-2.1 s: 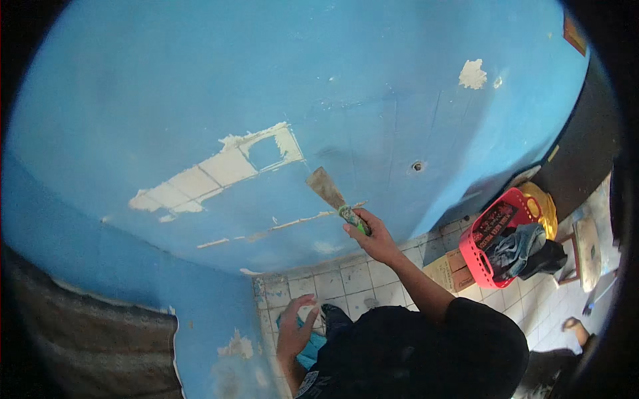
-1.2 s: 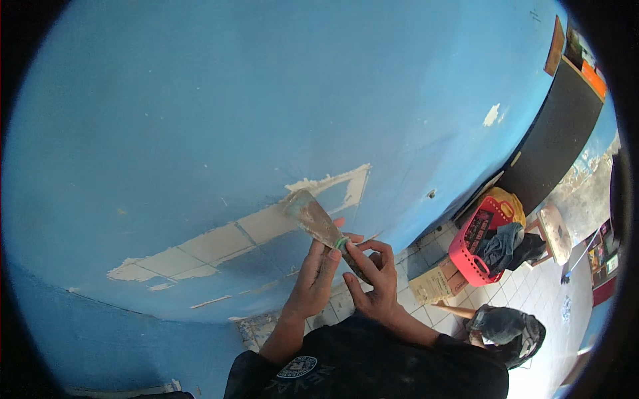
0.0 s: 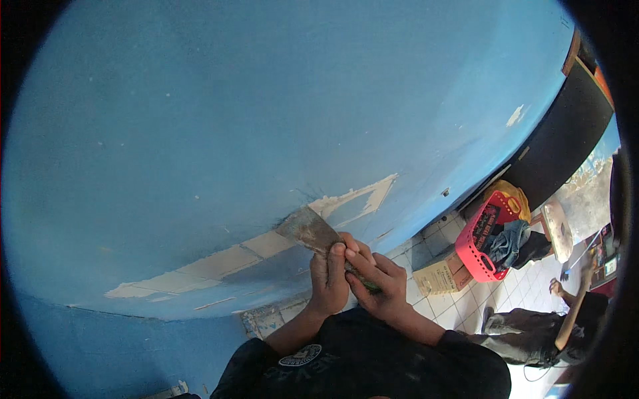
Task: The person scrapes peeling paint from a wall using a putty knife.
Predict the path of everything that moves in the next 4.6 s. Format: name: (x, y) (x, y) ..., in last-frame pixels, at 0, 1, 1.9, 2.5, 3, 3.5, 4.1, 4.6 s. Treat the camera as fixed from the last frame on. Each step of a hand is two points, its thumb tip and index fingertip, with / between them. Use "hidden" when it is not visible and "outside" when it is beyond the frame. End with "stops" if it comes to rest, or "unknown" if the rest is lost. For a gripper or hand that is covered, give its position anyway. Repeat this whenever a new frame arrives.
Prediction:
putty knife with green and black handle: (329, 244) (316, 277) (353, 312) (460, 324) (449, 332) (387, 302) (367, 279) (372, 276)
left hand: (336, 246)/(355, 252) (311, 263)/(312, 256) (343, 293)/(346, 292) (411, 360)/(405, 355) (409, 376)/(393, 374) (366, 363)/(359, 356) (332, 350)/(325, 344) (336, 349)/(327, 342)
right hand: (347, 279)/(346, 249) (340, 303)/(343, 272) (370, 348)/(380, 320) (454, 348)/(466, 322) (444, 356)/(457, 329) (393, 332)/(402, 299) (367, 314)/(382, 279) (370, 311)/(385, 277)

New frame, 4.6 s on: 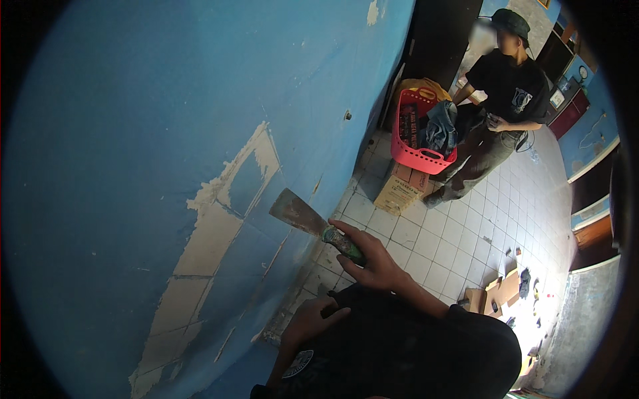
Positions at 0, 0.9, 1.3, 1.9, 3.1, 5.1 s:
putty knife with green and black handle: (321, 229) (308, 233) (307, 232) (304, 236) (295, 188) (287, 183)
left hand: (345, 313)/(335, 312) (340, 311)/(335, 311) (338, 311)/(332, 310) (333, 315)/(328, 318) (326, 215)/(314, 180) (289, 176)/(255, 168)
right hand: (344, 261)/(333, 222) (333, 263)/(323, 223) (331, 261)/(321, 224) (328, 265)/(318, 228) (335, 213)/(310, 172) (326, 193)/(290, 166)

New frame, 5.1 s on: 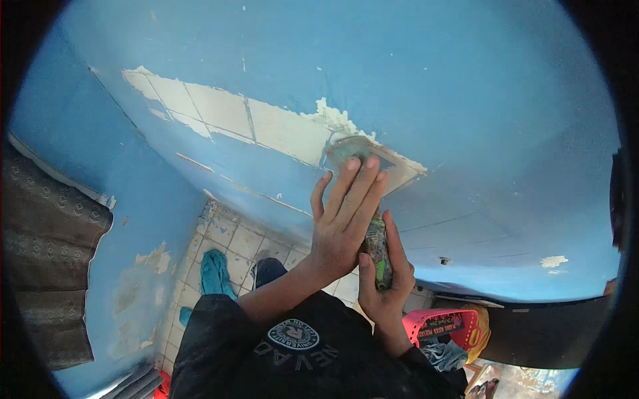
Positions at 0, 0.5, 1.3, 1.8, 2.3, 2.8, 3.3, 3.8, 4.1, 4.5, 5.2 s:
putty knife with green and black handle: (368, 207) (356, 190) (371, 144) (370, 271) (324, 249) (246, 279) (177, 331) (184, 322) (258, 287) (287, 285) (210, 209)
left hand: (377, 209)/(380, 169) (370, 191)/(371, 145) (377, 150)/(371, 95) (334, 327)/(341, 313) (331, 332)/(333, 320) (232, 328)/(221, 314) (187, 366)/(181, 366) (216, 380)/(230, 353) (267, 358)/(283, 341) (290, 356)/(305, 344) (211, 278)/(209, 253)
right hand: (363, 250)/(388, 207) (357, 244)/(380, 196) (369, 207)/(393, 162) (375, 284)/(377, 270) (336, 273)/(333, 248) (260, 293)/(256, 277) (184, 337)/(179, 322) (193, 327)/(187, 312) (270, 295)/(267, 280) (298, 297)/(298, 280) (217, 238)/(224, 212)

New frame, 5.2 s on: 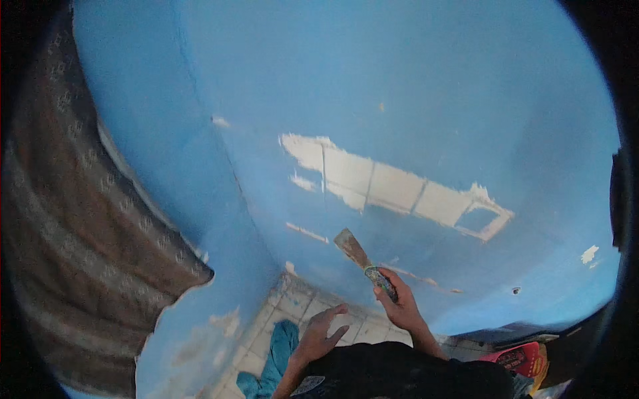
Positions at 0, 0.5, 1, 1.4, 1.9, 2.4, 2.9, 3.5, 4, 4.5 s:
putty knife with green and black handle: (366, 265) (334, 194) (331, 189) (328, 188) (329, 188) (323, 182) (320, 181) (321, 185) (315, 183) (314, 180)
left hand: (348, 328)/(346, 307) (330, 213)/(337, 186) (341, 199)/(347, 179) (343, 192)/(347, 173) (346, 193)/(353, 181) (342, 188)/(346, 181) (342, 186)/(344, 182) (337, 182)/(338, 184) (333, 179)/(331, 185) (334, 183)/(332, 185)
right hand: (375, 287)/(378, 268) (337, 224)/(347, 198) (331, 220)/(343, 191) (329, 213)/(342, 187) (329, 215)/(344, 191) (323, 210)/(338, 185) (322, 208)/(335, 184) (315, 205)/(331, 179) (311, 207)/(324, 183) (310, 207)/(326, 184)

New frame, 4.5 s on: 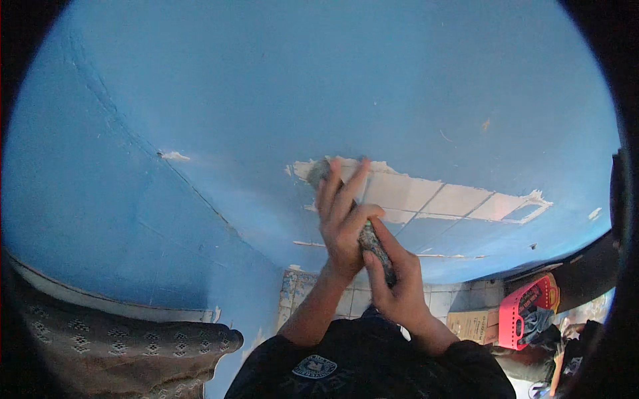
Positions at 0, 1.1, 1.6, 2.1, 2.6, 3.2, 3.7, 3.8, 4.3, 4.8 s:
putty knife with green and black handle: (355, 217) (351, 223) (335, 211) (329, 211) (320, 227) (378, 313) (394, 307) (410, 314) (489, 363) (522, 339)
left hand: (384, 215)/(378, 216) (373, 210)/(365, 218) (364, 201)/(357, 207) (361, 200)/(353, 203) (343, 205)/(341, 188) (298, 325)/(291, 313) (315, 289)/(314, 283) (328, 282)/(326, 280) (439, 332)/(435, 327) (456, 323)/(451, 316)
right hand: (368, 261)/(376, 221) (355, 259)/(362, 218) (349, 254)/(355, 212) (348, 256)/(353, 220) (332, 266)/(343, 214) (380, 324)/(383, 313) (399, 317)/(399, 307) (414, 326)/(414, 316) (482, 373)/(484, 369) (512, 350)/(522, 343)

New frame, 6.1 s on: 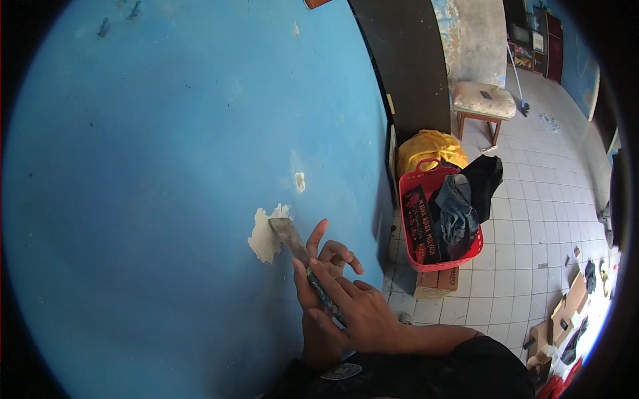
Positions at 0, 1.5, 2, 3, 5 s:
putty knife with green and black handle: (308, 266) (304, 263) (304, 256) (300, 258) (334, 297)
left hand: (284, 256)/(324, 222) (293, 259)/(314, 255) (292, 249)/(316, 248) (285, 255)/(309, 247) (329, 289)/(314, 277)
right hand: (318, 311)/(321, 261) (308, 328)/(309, 264) (309, 312)/(310, 250) (312, 316)/(304, 252) unknown

